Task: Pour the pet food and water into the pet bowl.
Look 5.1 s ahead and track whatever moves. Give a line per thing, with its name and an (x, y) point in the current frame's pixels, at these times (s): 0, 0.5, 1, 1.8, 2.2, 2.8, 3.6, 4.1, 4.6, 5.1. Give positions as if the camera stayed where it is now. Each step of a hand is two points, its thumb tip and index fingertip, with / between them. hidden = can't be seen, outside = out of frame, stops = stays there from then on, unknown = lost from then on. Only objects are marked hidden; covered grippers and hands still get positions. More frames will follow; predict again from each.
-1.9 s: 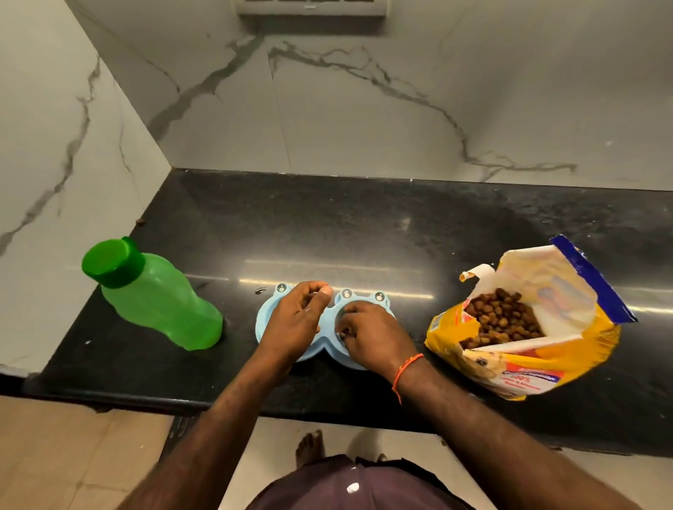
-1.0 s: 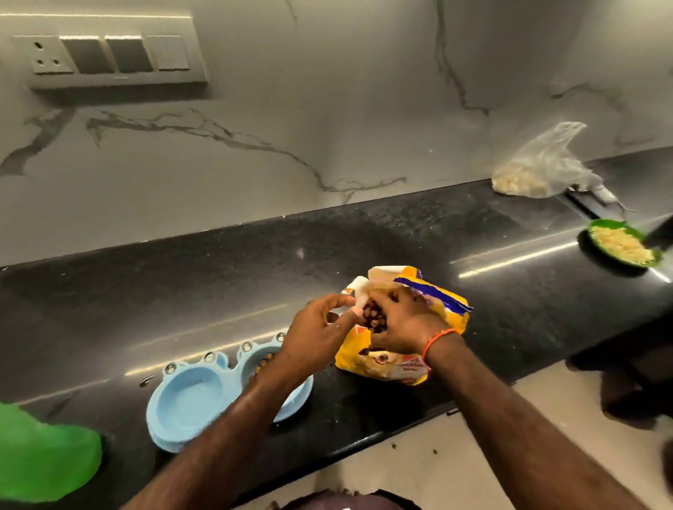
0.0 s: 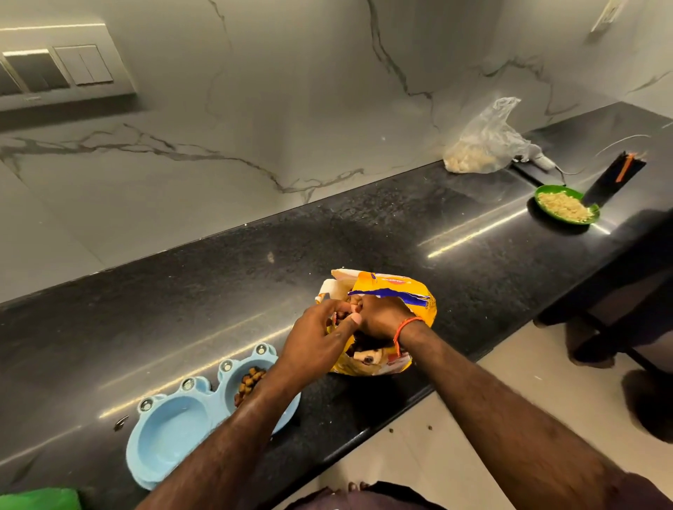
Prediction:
green plastic water bottle: (40, 501) (40, 501) (40, 501) (40, 501) (40, 501) outside outside (76, 467) (127, 445) outside
dark green bottle cap: outside outside outside outside outside outside outside outside (7, 400) (2, 492)
handful of brown kibble: (345, 312) (348, 290) (243, 357) (238, 399) hidden hidden hidden hidden hidden hidden
left hand: (357, 311)/(356, 311) (334, 298)/(332, 295) (199, 338)/(221, 342) (197, 382)/(205, 382) outside outside outside outside outside outside
right hand: (348, 313)/(351, 318) (332, 307)/(340, 302) (235, 376)/(240, 370) (243, 399)/(234, 397) (146, 426)/(130, 402) outside outside outside/(48, 391) (105, 505)/(112, 355) outside/(43, 432)

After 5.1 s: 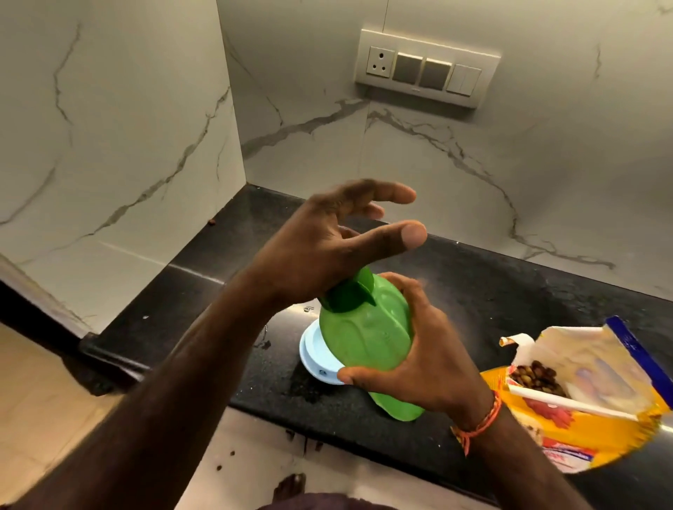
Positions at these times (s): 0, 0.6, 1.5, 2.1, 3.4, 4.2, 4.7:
green plastic water bottle: (370, 336) (418, 305) (451, 310) (437, 307) (393, 332) (397, 330) (400, 327)
dark green bottle cap: (348, 290) (370, 242) (415, 257) (317, 240) (287, 302) (289, 305) (295, 305)
left hand: (416, 236)/(415, 201) (420, 246)/(367, 226) (433, 295)/(460, 207) (330, 210)/(344, 211) (287, 271)/(298, 262) (288, 274)/(298, 264) (292, 274)/(304, 265)
right hand: (339, 381)/(371, 278) (374, 355)/(407, 260) (406, 353)/(426, 267) (408, 355)/(425, 267) (399, 367)/(391, 296) (404, 367)/(392, 297) (407, 362)/(399, 290)

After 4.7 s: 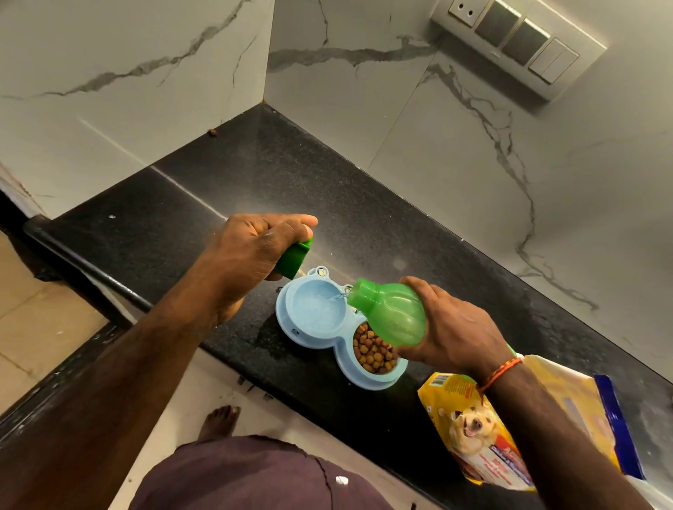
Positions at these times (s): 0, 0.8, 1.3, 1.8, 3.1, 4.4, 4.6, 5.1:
green plastic water bottle: (405, 318) (410, 316) (412, 318) (418, 318) (385, 288) (384, 266) (371, 273) (363, 257)
dark green bottle cap: (293, 258) (296, 258) (298, 259) (298, 260) (404, 213) (449, 167) (435, 169) (403, 167)
left hand: (303, 224)/(319, 217) (305, 224)/(320, 217) (307, 226)/(322, 219) (307, 227)/(323, 219) (433, 245)/(446, 215) (527, 170)/(457, 136) (431, 206)/(504, 191) (456, 173)/(421, 158)
right hand: (391, 350)/(404, 274) (396, 350)/(408, 272) (397, 352)/(408, 271) (404, 353)/(413, 273) (351, 317)/(412, 227) (353, 286)/(423, 202) (340, 286)/(411, 203) (328, 272)/(399, 199)

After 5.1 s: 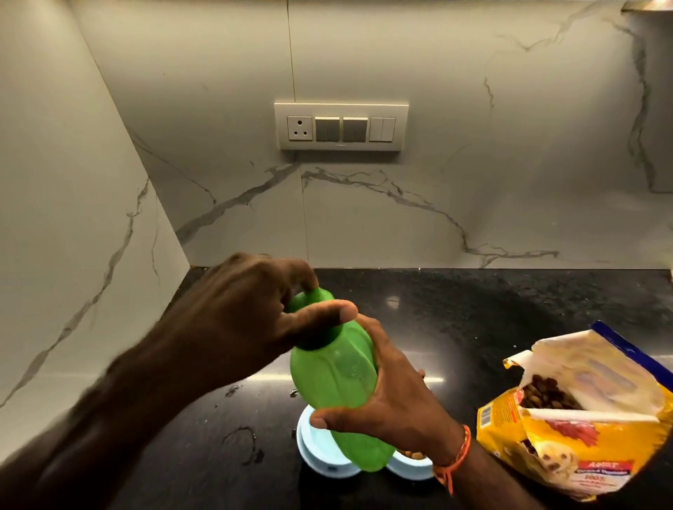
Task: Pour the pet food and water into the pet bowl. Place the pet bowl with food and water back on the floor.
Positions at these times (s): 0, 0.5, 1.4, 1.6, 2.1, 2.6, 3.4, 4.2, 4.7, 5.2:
light blue double pet bowl: (349, 454) (349, 454) (349, 454) (371, 434) (380, 433) (383, 426) outside outside hidden hidden
green plastic water bottle: (339, 379) (309, 394) (224, 373) (220, 367) (220, 367) (220, 367) (220, 367) (220, 367) (220, 367) hidden
dark green bottle cap: (313, 318) (300, 316) (209, 319) (194, 324) (194, 324) (194, 324) (194, 324) (194, 324) hidden hidden
left hand: (349, 312)/(327, 286) (340, 315)/(316, 319) (239, 323)/(218, 290) (285, 356)/(261, 324) (360, 475)/(315, 388) (357, 470)/(301, 377) outside unknown
right hand: (316, 421)/(334, 317) (281, 415)/(300, 325) (399, 447)/(420, 368) (403, 476)/(424, 382) (400, 477)/(423, 385) (406, 471)/(428, 379) outside/(376, 408) outside unknown

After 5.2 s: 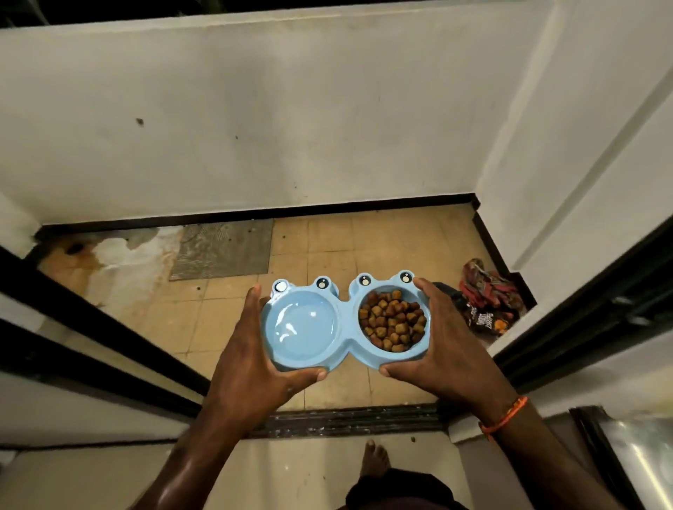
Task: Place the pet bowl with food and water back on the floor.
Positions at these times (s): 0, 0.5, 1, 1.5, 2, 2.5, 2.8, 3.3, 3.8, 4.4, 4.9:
light blue double pet bowl: (348, 323) (346, 226) (333, 172) (340, 168) (342, 224) (344, 260) (344, 270) stops
left hand: (327, 378)/(263, 282) (332, 259)/(280, 196) (321, 195)/(294, 152) (333, 187)/(317, 149) (337, 233)/(326, 211) (341, 266)/(328, 257) (341, 278)/(328, 266) (334, 258)/(324, 253) (350, 192)/(344, 187) (395, 97)/(387, 82) (423, 80)/(432, 61)
right hand: (383, 371)/(416, 275) (372, 257)/(397, 188) (350, 196)/(372, 152) (352, 184)/(367, 157) (353, 238)/(364, 218) (354, 271)/(359, 253) (353, 280)/(360, 262) (349, 262)/(359, 250) (367, 189)/(373, 183) (408, 108)/(428, 94) (438, 98)/(477, 78)

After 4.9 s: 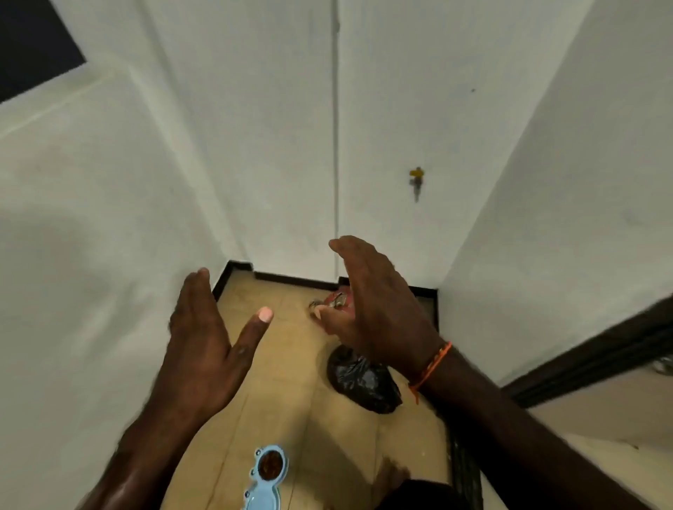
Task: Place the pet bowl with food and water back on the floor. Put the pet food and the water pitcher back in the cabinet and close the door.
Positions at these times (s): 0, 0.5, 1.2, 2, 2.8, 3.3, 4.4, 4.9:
left hand: (261, 311)/(201, 264) (507, 300)/(474, 243) outside outside outside outside outside outside
right hand: (319, 309)/(335, 241) (554, 337)/(636, 270) outside unknown

